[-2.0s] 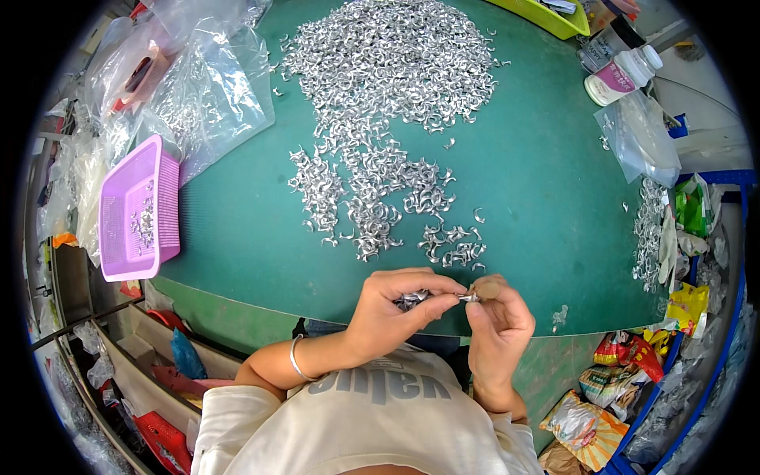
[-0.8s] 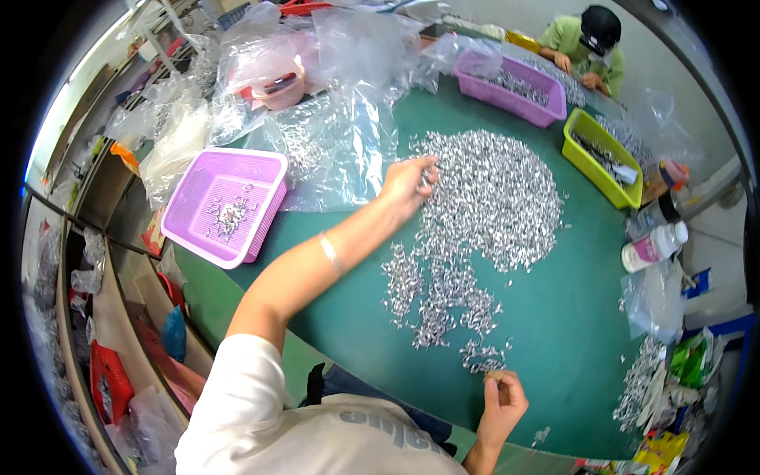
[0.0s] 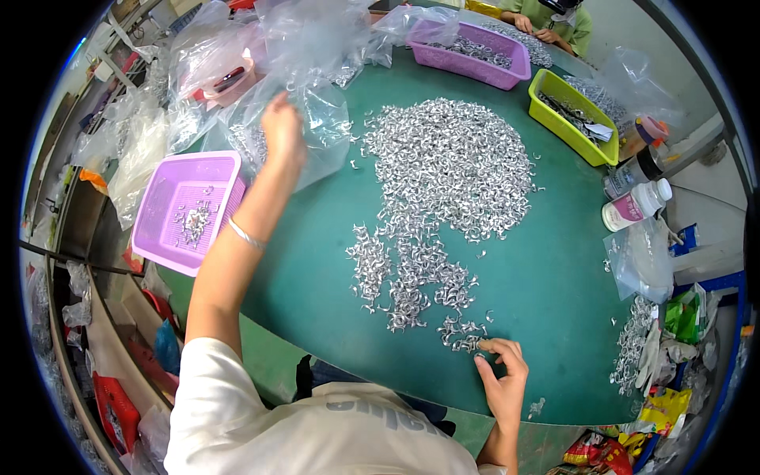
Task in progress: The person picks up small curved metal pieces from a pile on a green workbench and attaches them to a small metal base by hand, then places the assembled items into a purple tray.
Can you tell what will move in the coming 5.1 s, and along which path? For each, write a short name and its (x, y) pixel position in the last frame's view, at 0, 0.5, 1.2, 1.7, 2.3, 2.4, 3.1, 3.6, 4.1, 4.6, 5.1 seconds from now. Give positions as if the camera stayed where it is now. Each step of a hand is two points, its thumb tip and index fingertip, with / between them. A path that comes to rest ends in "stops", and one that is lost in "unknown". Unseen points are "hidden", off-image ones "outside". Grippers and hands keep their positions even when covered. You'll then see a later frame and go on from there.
heap of curved metal pieces: (457, 196) (458, 195) (461, 207) (457, 218) (407, 282) (400, 288) (423, 293) (416, 292) stops
curved metal piece: hidden hidden hidden hidden hidden hidden hidden (464, 313) (440, 358) (438, 362) (413, 335)
left hand: (296, 106)/(295, 95) (461, 164)/(457, 131) (460, 201)/(465, 160) (450, 233)/(457, 198) (394, 300)/(405, 268) (382, 301)/(394, 273) (388, 325)/(401, 313) (387, 329)/(402, 314) (431, 360)/(440, 352) (430, 362)/(437, 358) (399, 334)/(403, 327)
right hand: (481, 359)/(487, 344) (476, 184)/(496, 158) (487, 200)/(508, 182) (458, 225)/(476, 202) (413, 297)/(412, 268) (415, 313)/(408, 286) (484, 341)/(490, 332) (469, 320)/(471, 308) (443, 362)/(439, 355) (443, 363)/(438, 363) (445, 354)/(441, 350)

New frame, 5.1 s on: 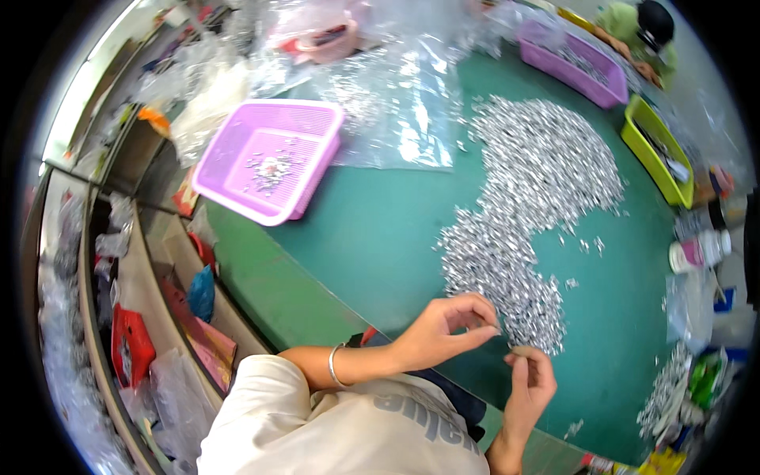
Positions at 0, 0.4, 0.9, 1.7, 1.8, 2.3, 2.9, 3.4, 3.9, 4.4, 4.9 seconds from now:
curved metal piece: hidden hidden hidden (525, 361) (523, 358) (522, 366) (502, 345) hidden hidden hidden hidden
curved metal piece: hidden hidden hidden hidden hidden hidden (561, 344) (532, 366) (529, 375) stops
left hand: (485, 328)/(491, 321) (333, 201)/(337, 192) (477, 328)/(500, 310) (513, 366)/(528, 354) (514, 364)/(524, 353) (512, 363)/(518, 359) (509, 358)/(523, 351) (523, 365)/(533, 356) (520, 372)/(527, 366) (523, 372)/(528, 374) (520, 377)/(527, 375)
right hand: (518, 356)/(515, 352) (521, 348)/(537, 330) (525, 325)/(540, 308) (528, 360)/(532, 354) (526, 362)/(531, 353) (517, 370)/(525, 361) (558, 350)/(565, 346) (527, 370)/(542, 364) (522, 380)/(537, 371) (520, 383)/(537, 371) (518, 384)/(536, 376)

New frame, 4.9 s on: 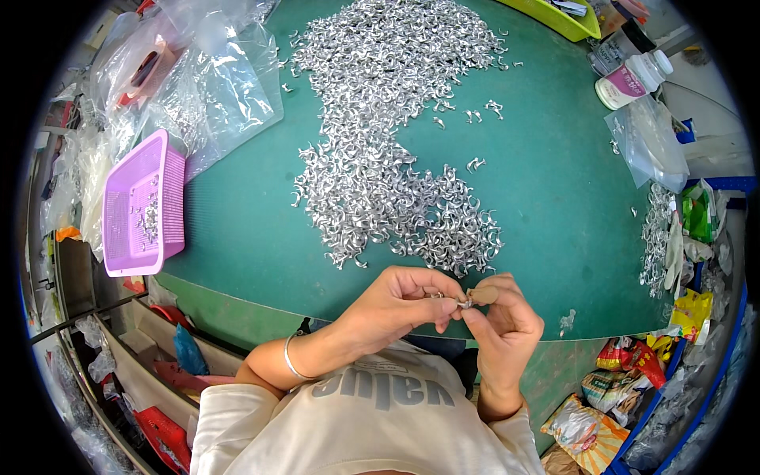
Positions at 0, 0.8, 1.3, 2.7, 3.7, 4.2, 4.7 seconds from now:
curved metal piece: hidden (501, 248) hidden (518, 263) stops
curved metal piece: hidden hidden hidden (480, 289) (476, 315) (479, 319) hidden
handful of curved metal pieces: hidden hidden hidden (428, 291) (433, 305) (437, 309) (442, 307)
left hand: (450, 304)/(461, 298) (445, 276)/(457, 265) (440, 266)/(457, 262) (450, 300)/(462, 281) (466, 321)/(470, 313) (466, 317)/(473, 317) (445, 305)/(459, 309)
right hand: (456, 311)/(474, 295) (509, 260)/(513, 254) (509, 276)/(516, 264) (483, 291)/(492, 283) (473, 318)/(480, 307) (477, 318)/(484, 310) (523, 269)/(531, 259)

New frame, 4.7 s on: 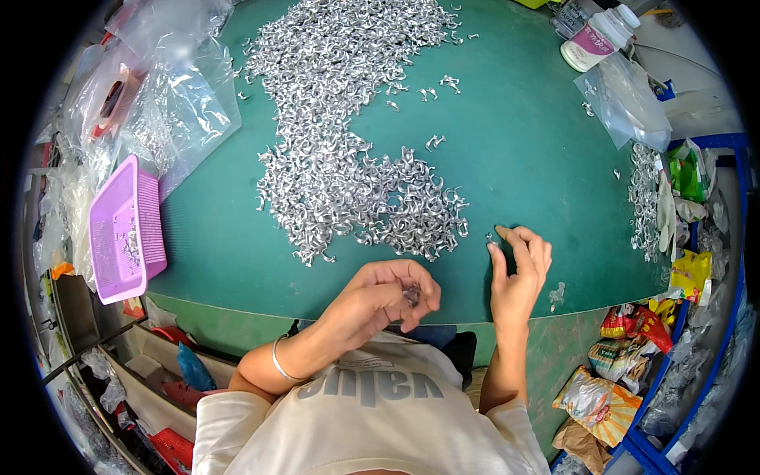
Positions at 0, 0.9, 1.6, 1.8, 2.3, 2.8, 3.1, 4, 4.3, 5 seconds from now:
curved metal piece: (488, 237) (455, 289) (408, 298) hidden hidden hidden hidden hidden hidden hidden
curved metal piece: hidden hidden hidden (465, 231) (453, 274) (456, 281) (455, 284) hidden hidden hidden
curved metal piece: hidden hidden hidden hidden hidden hidden hidden (467, 197) (450, 247) (450, 280)
handful of curved metal pieces: (411, 294) (411, 282) (409, 297) (398, 289) (404, 269) (408, 275) (408, 278) (401, 279) (399, 254) (399, 275)
left hand: (414, 292)/(429, 295) (436, 290)/(444, 282) (409, 279)/(407, 288) (402, 284)/(405, 280) (437, 276)/(444, 263) (439, 284)/(445, 272) (438, 287)/(444, 275) (414, 256)/(432, 263) (434, 263)/(442, 241) (434, 282)/(441, 274)
right hand: (501, 246)/(507, 234) (447, 299)/(460, 282) (475, 246)/(486, 233) (469, 241)/(477, 228) (455, 280)/(455, 266) (453, 289)/(463, 273) (451, 293)/(466, 277) (472, 208)/(476, 201) (458, 258)/(471, 239) (449, 287)/(460, 264)

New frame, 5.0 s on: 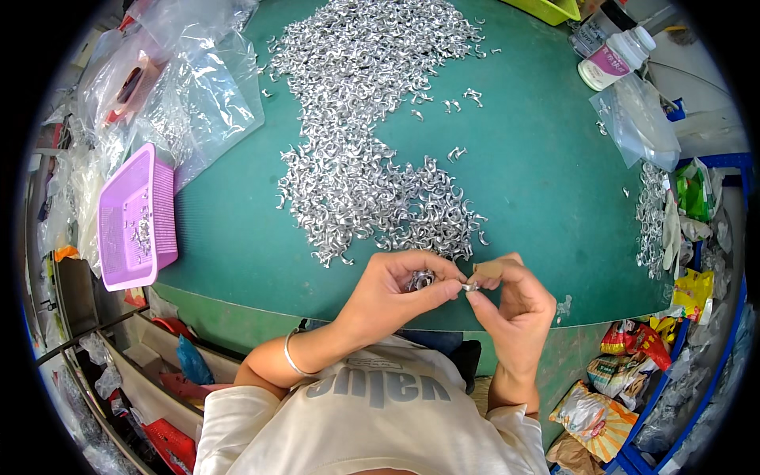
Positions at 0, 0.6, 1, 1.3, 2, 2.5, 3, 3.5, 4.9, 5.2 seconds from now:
curved metal piece: hidden hidden hidden hidden hidden (485, 263) (470, 283) (483, 289) (479, 297) (477, 296)
handful of curved metal pieces: (419, 280) (411, 288) (410, 292) (413, 274) (418, 272) (422, 270) (421, 282) (419, 295) (416, 299) (421, 290)
left hand: (453, 288)/(459, 281) (449, 297)/(457, 284) (450, 293)/(456, 282) (447, 277)/(451, 266) (486, 52)/(492, 51) (456, 283)/(456, 264) (458, 291)/(468, 272) (464, 302)/(468, 287) (457, 305)/(468, 289) (457, 300)/(464, 291)
right hand: (466, 294)/(479, 272) (463, 296)/(475, 279) (454, 308)/(471, 289) (462, 293)/(478, 272) (477, 249)/(483, 240) (486, 263)/(492, 254) (471, 291)/(480, 279) (480, 293)/(478, 283) (466, 303)/(477, 289) (463, 301)/(477, 291)

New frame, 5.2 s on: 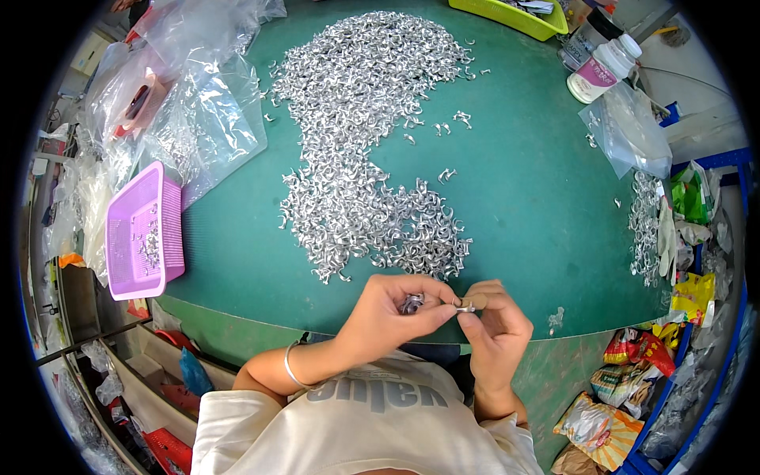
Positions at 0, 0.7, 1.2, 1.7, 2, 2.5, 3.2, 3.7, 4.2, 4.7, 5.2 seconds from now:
curved metal piece: hidden (482, 253) (472, 295) (470, 295) (606, 209) (594, 152) hidden hidden hidden hidden hidden
left hand: (446, 313)/(453, 304) (426, 273)/(440, 284) (453, 303)/(459, 290) (450, 302)/(457, 285) (427, 267)/(444, 272) (414, 261)/(433, 258) (437, 285)/(440, 278) (435, 280)/(447, 276) (424, 280)/(431, 278) (416, 268)/(428, 263) (412, 283)/(420, 273)
right hand: (452, 314)/(465, 304) (483, 261)/(491, 247) (461, 303)/(471, 289) (475, 296)/(484, 284) (605, 215)/(608, 213) (595, 155)/(600, 155) (479, 257)/(482, 247) (470, 183)/(471, 172) (601, 173)/(606, 177) (422, 148)/(423, 103) (476, 202)/(471, 188)

